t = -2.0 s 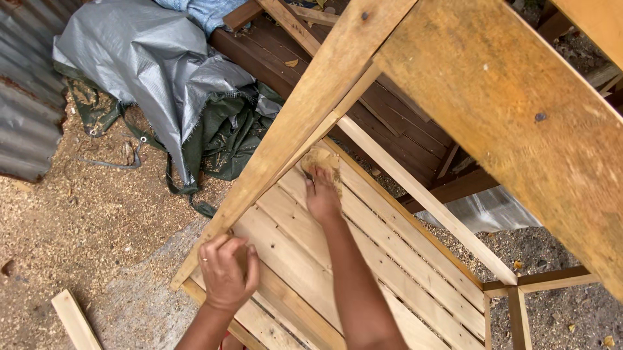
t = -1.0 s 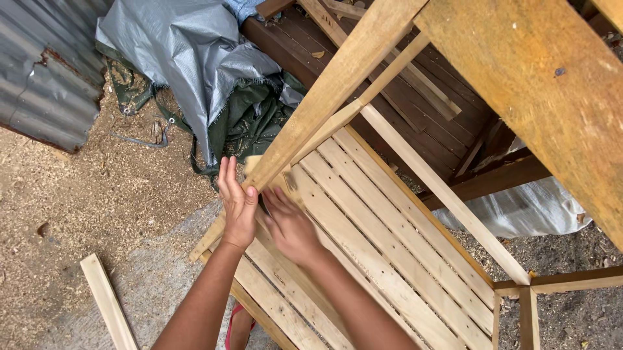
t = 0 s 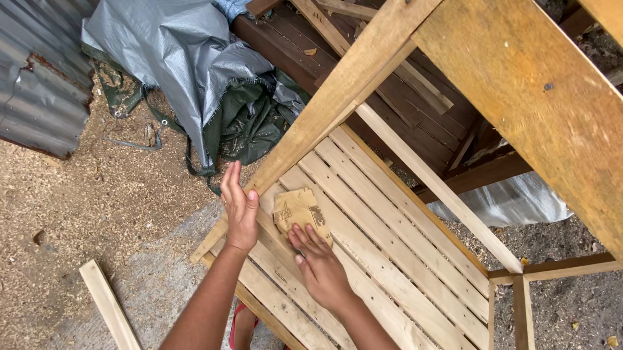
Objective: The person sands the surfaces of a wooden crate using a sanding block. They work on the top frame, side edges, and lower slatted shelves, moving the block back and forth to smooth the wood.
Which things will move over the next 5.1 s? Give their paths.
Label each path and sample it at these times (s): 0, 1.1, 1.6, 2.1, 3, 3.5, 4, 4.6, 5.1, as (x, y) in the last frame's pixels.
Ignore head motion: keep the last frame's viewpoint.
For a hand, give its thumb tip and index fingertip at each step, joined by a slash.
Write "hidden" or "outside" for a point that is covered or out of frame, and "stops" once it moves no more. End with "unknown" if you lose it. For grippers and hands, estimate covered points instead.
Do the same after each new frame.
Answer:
folded tan and black sandpaper: (301, 217) (279, 188) (297, 179) (325, 192) hidden hidden (332, 105) (305, 185) (277, 152)
left hand: (250, 189)/(235, 160) (249, 188)/(238, 161) (249, 190)/(240, 163) (252, 189)/(244, 164) (253, 155)/(253, 141) (252, 155)/(257, 148) (253, 157)/(260, 151) (257, 157)/(255, 142) (255, 158)/(247, 139)
right hand: (293, 247)/(287, 223) (263, 222)/(260, 208) (272, 202)/(278, 184) (326, 194)/(324, 193) (332, 122)/(329, 121) (337, 97)/(336, 97) (327, 98)/(314, 101) (306, 185)/(301, 171) (300, 158)/(304, 140)

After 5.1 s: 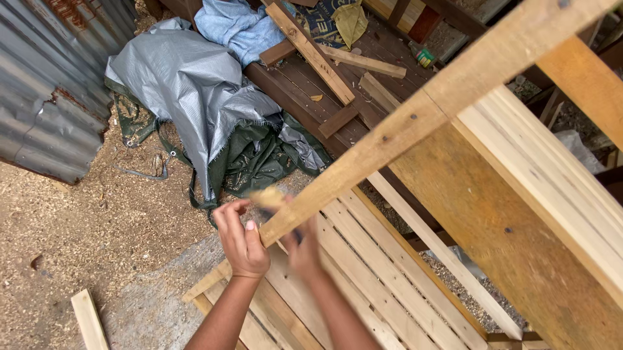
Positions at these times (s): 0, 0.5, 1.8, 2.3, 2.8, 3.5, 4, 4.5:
folded tan and black sandpaper: (275, 207) (312, 177) outside (342, 306) (341, 313) (361, 308) (405, 305) outside
left hand: (252, 223)/(247, 201) (250, 224)/(248, 206) (257, 230)/(261, 220) (254, 228)/(257, 221) (249, 241)/(241, 225) (343, 298)/(345, 267) (341, 291)/(340, 260) (334, 289)/(332, 259)
right hand: (297, 214)/(303, 196) (317, 194)/(316, 188) outside/(446, 349) (316, 329)/(323, 300) (315, 332)/(329, 308) (351, 332)/(356, 314) (380, 308)/(391, 292) (462, 341)/(471, 340)

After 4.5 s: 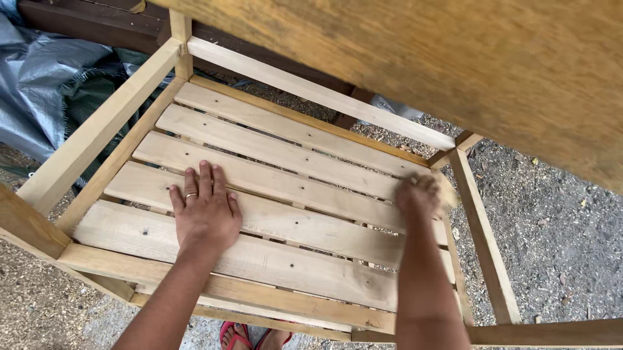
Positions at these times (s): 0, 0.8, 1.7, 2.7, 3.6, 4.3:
folded tan and black sandpaper: (433, 192) (340, 131) (327, 111) (220, 201) (433, 311) outside
left hand: (230, 194)/(214, 165) (188, 176)/(159, 147) (187, 176)/(160, 146) (197, 167)/(181, 143) (239, 265)/(241, 233) (374, 306)/(375, 265)
right hand: (400, 171)/(408, 166) (314, 134)/(322, 117) (300, 101)/(311, 86) (219, 248)/(219, 223) (407, 326)/(418, 300) outside

